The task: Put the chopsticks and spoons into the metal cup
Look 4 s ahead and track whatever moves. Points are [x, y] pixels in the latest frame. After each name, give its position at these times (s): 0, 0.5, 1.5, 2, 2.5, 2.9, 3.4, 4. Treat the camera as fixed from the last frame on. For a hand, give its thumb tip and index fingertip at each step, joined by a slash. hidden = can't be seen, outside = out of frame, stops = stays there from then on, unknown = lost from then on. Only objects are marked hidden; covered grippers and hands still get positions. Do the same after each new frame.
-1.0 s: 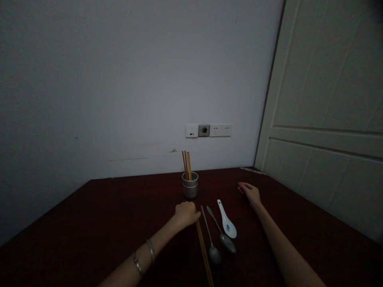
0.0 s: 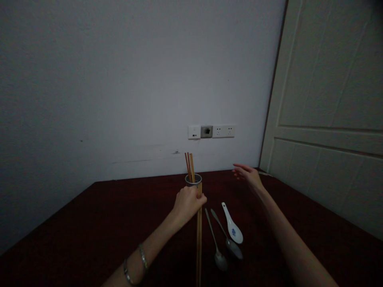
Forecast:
pair of wooden chopsticks: [199, 233] [194, 216] [202, 204] [203, 207] [203, 207] [202, 207] [202, 207] [197, 201]
left hand: [201, 195]/[198, 200] [197, 186]/[194, 185] [208, 194]/[209, 196] [209, 196]/[210, 201] [208, 199]/[209, 202] [207, 200]/[208, 204] unknown
right hand: [235, 168]/[234, 166] [197, 178]/[194, 167] [205, 169]/[204, 162] [204, 171]/[201, 163] [203, 173]/[200, 165] [202, 174]/[200, 167] [202, 175]/[199, 168] [197, 179]/[198, 177]

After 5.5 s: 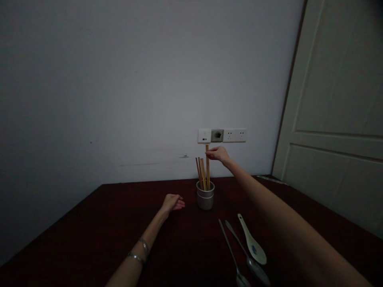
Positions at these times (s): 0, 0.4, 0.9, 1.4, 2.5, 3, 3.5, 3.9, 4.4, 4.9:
pair of wooden chopsticks: [208, 170] [208, 176] [207, 178] [207, 177] [207, 175] [207, 175] [207, 175] [207, 175] [207, 175] hidden
slim metal spoon with round bowl: [233, 257] [233, 257] [233, 257] [233, 257] [233, 257] [233, 257] [234, 257] [234, 258] [220, 200] [213, 180]
left hand: [181, 196]/[182, 199] [181, 197]/[183, 200] [181, 198]/[183, 199] [181, 198]/[183, 199] [182, 197]/[183, 197] [209, 200]/[210, 198] [233, 261]/[241, 260] [235, 261]/[237, 262] [229, 209]/[229, 207] [215, 175]/[214, 172]
right hand: [205, 153]/[207, 153] [205, 163]/[208, 162] [204, 165]/[206, 165] [203, 169]/[204, 168] [242, 207]/[241, 203] stops

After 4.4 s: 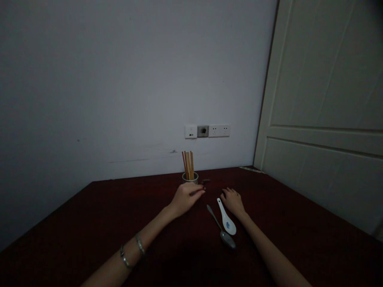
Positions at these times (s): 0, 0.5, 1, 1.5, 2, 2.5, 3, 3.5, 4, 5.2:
slim metal spoon with round bowl: [197, 186] [193, 170] [192, 170] [190, 167] [189, 163] [188, 173] stops
left hand: [204, 192]/[205, 191] [194, 165]/[195, 163] [193, 165]/[194, 164] [190, 165]/[191, 163] [191, 176]/[183, 167] [193, 181]/[190, 174] [193, 181]/[191, 174] [193, 181]/[191, 173] [193, 179]/[187, 170] [218, 223]/[223, 223]
right hand: [223, 194]/[222, 191] [224, 193]/[223, 190] [198, 163]/[196, 163] [190, 156]/[190, 157] [187, 153]/[187, 155] [185, 168]/[186, 170] [183, 172]/[185, 173] [190, 167]/[191, 171] [222, 180]/[222, 183] [227, 187]/[226, 190]

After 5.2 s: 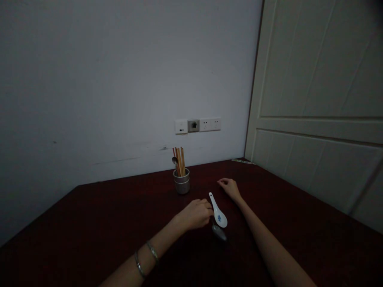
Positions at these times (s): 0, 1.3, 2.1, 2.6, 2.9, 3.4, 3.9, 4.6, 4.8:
large metal spoon with oval bowl: [213, 223] [195, 184] [177, 172] [178, 166] [182, 159] [179, 172] stops
left hand: [209, 218]/[215, 218] [196, 187]/[197, 187] [180, 169]/[174, 166] [175, 167]/[170, 164] [176, 171]/[169, 165] [180, 174]/[177, 169] stops
right hand: [219, 181]/[218, 184] [219, 182]/[218, 183] [181, 166]/[180, 168] [180, 159]/[181, 161] [184, 151]/[186, 153] [180, 168]/[181, 170] [181, 171]/[182, 173] [182, 171]/[184, 173] [187, 167]/[189, 171]

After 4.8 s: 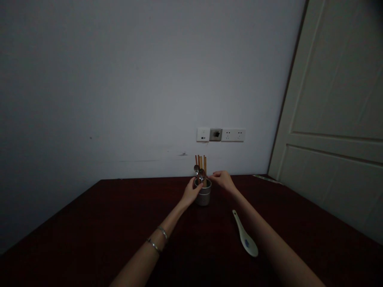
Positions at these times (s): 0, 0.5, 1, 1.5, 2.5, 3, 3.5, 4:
white ceramic soup spoon: [245, 237] [245, 237] [244, 234] [239, 223] [206, 176] [201, 164] [204, 166] [207, 172]
left hand: [202, 184]/[199, 177] [201, 182]/[196, 176] [189, 171]/[185, 168] [192, 167]/[192, 166] [201, 185]/[199, 192] [194, 155]/[195, 157] [205, 153]/[204, 154] [210, 163]/[208, 163]
right hand: [209, 177]/[211, 181] [230, 199]/[227, 196] [236, 217]/[230, 212] [232, 204]/[227, 199] [212, 165]/[212, 162] [209, 174]/[210, 172] [216, 169]/[216, 169] [209, 186]/[208, 170]

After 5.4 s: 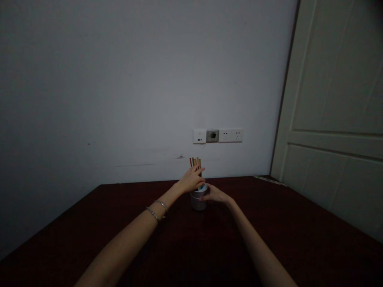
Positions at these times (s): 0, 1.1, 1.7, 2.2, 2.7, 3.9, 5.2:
left hand: [204, 184]/[204, 182] [162, 193]/[164, 191] [158, 210]/[156, 204] [156, 214]/[156, 207] [156, 214]/[156, 206] [156, 214]/[156, 206] [203, 196]/[195, 184]
right hand: [200, 200]/[198, 188] [221, 187]/[225, 177] [226, 208]/[226, 197] [228, 218]/[227, 210] [229, 219]/[227, 212] [229, 219]/[227, 212] [232, 216]/[227, 211]

